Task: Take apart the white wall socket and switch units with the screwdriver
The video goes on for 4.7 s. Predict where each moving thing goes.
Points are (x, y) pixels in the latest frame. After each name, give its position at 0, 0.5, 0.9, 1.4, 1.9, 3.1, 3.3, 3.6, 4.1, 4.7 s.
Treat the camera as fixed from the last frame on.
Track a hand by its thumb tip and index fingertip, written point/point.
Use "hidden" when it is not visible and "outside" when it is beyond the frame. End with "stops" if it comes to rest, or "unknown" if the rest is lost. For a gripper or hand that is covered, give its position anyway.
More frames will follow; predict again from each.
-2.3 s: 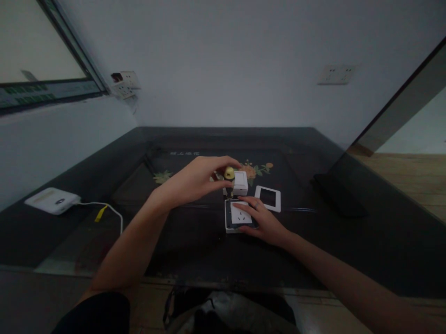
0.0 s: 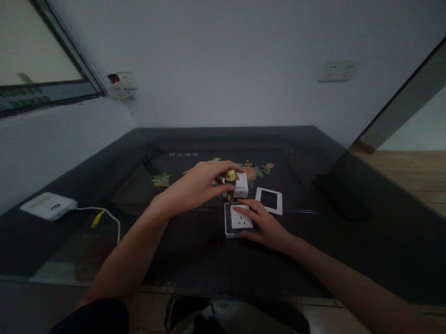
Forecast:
yellow and black screwdriver: (230, 189) (227, 186) (226, 186) (226, 187) (225, 185) (227, 184) (227, 182) (210, 160) (214, 169) (214, 178)
left hand: (232, 186)/(243, 172) (231, 185)/(241, 168) (224, 190)/(241, 168) (226, 187)/(240, 172) (222, 186)/(238, 166) (232, 191)/(239, 178) (239, 182)/(227, 179) (215, 157)/(211, 154) (209, 171)/(213, 166) (213, 178)/(220, 168)
right hand: (241, 232)/(233, 208) (241, 232)/(233, 208) (241, 233)/(233, 208) (240, 232)/(233, 208) (241, 233)/(233, 209) (240, 236)/(233, 208) (240, 238)/(233, 208) (242, 235)/(234, 210) (244, 233)/(237, 212) (246, 240)/(238, 214)

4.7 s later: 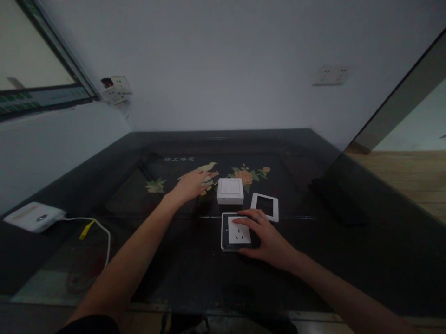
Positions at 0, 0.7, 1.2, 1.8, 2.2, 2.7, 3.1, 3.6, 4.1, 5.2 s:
left hand: (208, 184)/(215, 174) (231, 254)/(235, 213) (234, 261)/(239, 215) (231, 247)/(235, 211) (226, 230)/(236, 217) (221, 220)/(233, 219) (233, 246)/(236, 224) (229, 243)/(236, 228) (230, 242)/(230, 221) (222, 225)/(232, 219)
right hand: (241, 250)/(233, 222) (242, 255)/(236, 227) (245, 255)/(239, 234) (245, 250)/(235, 216) (249, 238)/(235, 222) (247, 230)/(236, 219) (247, 230)/(240, 222) (249, 238)/(242, 216) (251, 224)/(245, 222) (253, 228)/(244, 225)

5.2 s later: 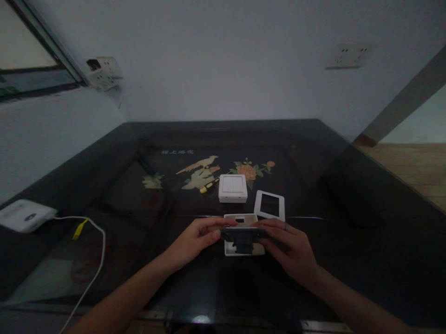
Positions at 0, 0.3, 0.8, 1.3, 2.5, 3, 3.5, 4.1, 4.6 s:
white and dark grey socket module: (242, 237) (241, 244) (234, 233) (195, 213) (176, 185) (172, 181) stops
white socket back box: (244, 235) (244, 235) (244, 235) (244, 235) (163, 265) (154, 251) (154, 251) (159, 256) (158, 215)
white square socket cover frame: (270, 205) (270, 205) (270, 205) (270, 205) (203, 215) (197, 201) (194, 201) (196, 211) (198, 221)
left hand: (225, 235)/(236, 225) (231, 233)/(234, 233) (218, 211)/(221, 216) (193, 194)/(192, 202) (172, 174)/(170, 170) (174, 174)/(173, 168) (193, 193)/(193, 186) (185, 240)/(183, 214) (181, 204)/(181, 187)
right hand: (259, 237)/(250, 234) (258, 241)/(245, 237) (248, 232)/(244, 233) (221, 208)/(215, 207) (176, 247)/(182, 222) (178, 215)/(180, 203) unknown

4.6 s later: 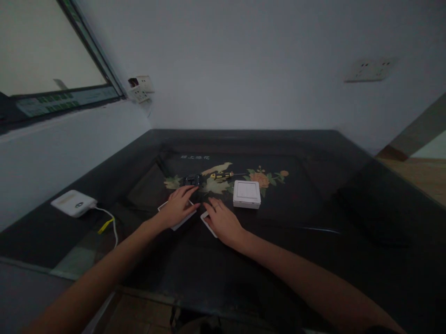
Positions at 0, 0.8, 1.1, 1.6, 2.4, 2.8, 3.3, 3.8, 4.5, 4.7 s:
yellow and black screwdriver: (226, 174) (226, 174) (226, 174) (226, 174) (226, 174) (226, 174) (226, 174) (213, 175) (319, 203) (321, 210)
white socket back box: (178, 212) (174, 206) stops
white square socket cover frame: (213, 222) (206, 212) stops
white switch unit with dark inner plate: (247, 194) (247, 194) (247, 195) (251, 205) (253, 223) (253, 225) (253, 226) (255, 228) stops
white square switch cover frame: (247, 190) (247, 190) (247, 191) (251, 201) (260, 213) (274, 198) stops
white rectangular switch rocker: (251, 190) (251, 190) (250, 191) (256, 202) (258, 217) (258, 224) (258, 224) (261, 227) stops
white rectangular switch rocker: (242, 189) (242, 189) (242, 190) (246, 201) (249, 216) (246, 223) (247, 223) (248, 225) (250, 224) (252, 227)
left hand: (198, 205)/(198, 189) (194, 201)/(196, 185) (223, 202)/(223, 181) (246, 220)/(245, 190) (246, 239)/(244, 198) (244, 238)/(249, 205) (246, 241)/(254, 212) (247, 244)/(254, 213) (253, 237)/(259, 213) (259, 240)/(264, 213)
right hand: (205, 218)/(203, 205) (195, 229)/(198, 209) (243, 201)/(239, 183) (256, 218)/(254, 191) (267, 228)/(263, 202) (276, 209)/(278, 192) (237, 184)/(236, 173) (211, 184)/(211, 177) (324, 199)/(344, 193) (325, 204)/(345, 200)

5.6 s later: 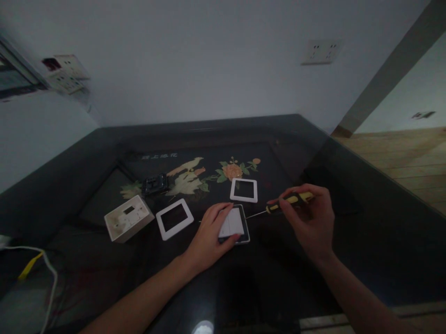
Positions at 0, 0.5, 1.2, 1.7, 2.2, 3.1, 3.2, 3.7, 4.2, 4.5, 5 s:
yellow and black screwdriver: (280, 205) (283, 215) (272, 221) (272, 222) (274, 214) (255, 196) (254, 195) (232, 208) (181, 210) (182, 217) (180, 227)
white square switch cover frame: (244, 190) (244, 190) (244, 190) (244, 190) (244, 190) (244, 190) (244, 190) (244, 190) (253, 188) stops
white rectangular switch rocker: (238, 221) (237, 222) (236, 222) (236, 220) (222, 192) (230, 193) stops
left hand: (236, 233)/(235, 206) (236, 234)/(234, 208) (235, 234)/(235, 209) (235, 233)/(236, 208) (224, 203)/(221, 185) (236, 247)/(237, 203) (232, 253)/(234, 208) (218, 220)/(228, 200) (178, 215)/(182, 209) (180, 221)/(186, 218) (178, 231)/(184, 224)
right hand: (281, 202)/(296, 195) (287, 213)/(301, 210) (275, 218)/(272, 218) (276, 225)/(272, 222) (278, 218)/(275, 214) (249, 203)/(251, 198) (248, 201)/(252, 194) (227, 215)/(229, 204) (244, 202)/(239, 192) (236, 198)/(227, 193) (221, 246)/(219, 210)

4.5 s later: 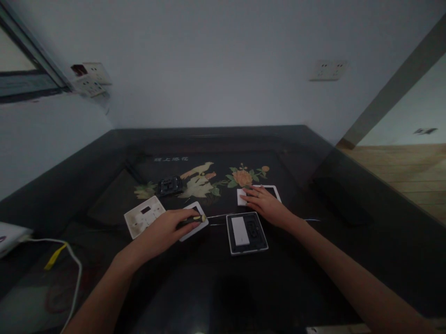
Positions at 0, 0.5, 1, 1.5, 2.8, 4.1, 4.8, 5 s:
yellow and black screwdriver: (200, 219) (197, 228) (196, 231) (198, 236) (203, 224) (297, 204) (291, 206) (269, 203)
white rectangular switch rocker: (240, 231) (240, 231) (240, 230) (240, 231) (229, 195) (233, 196) stops
left hand: (198, 223)/(202, 220) (196, 232)/(200, 226) (196, 236)/(200, 231) (196, 239)/(200, 236) (202, 230)/(202, 230) (235, 236)/(239, 214) (241, 254)/(239, 212) (242, 254)/(240, 213)
right hand: (248, 203)/(239, 198) (237, 250)/(234, 214) (237, 247)/(232, 215) (236, 247)/(232, 216) (225, 200)/(225, 190) (299, 194)/(310, 187) (283, 203)/(293, 189) (265, 205)/(259, 197)

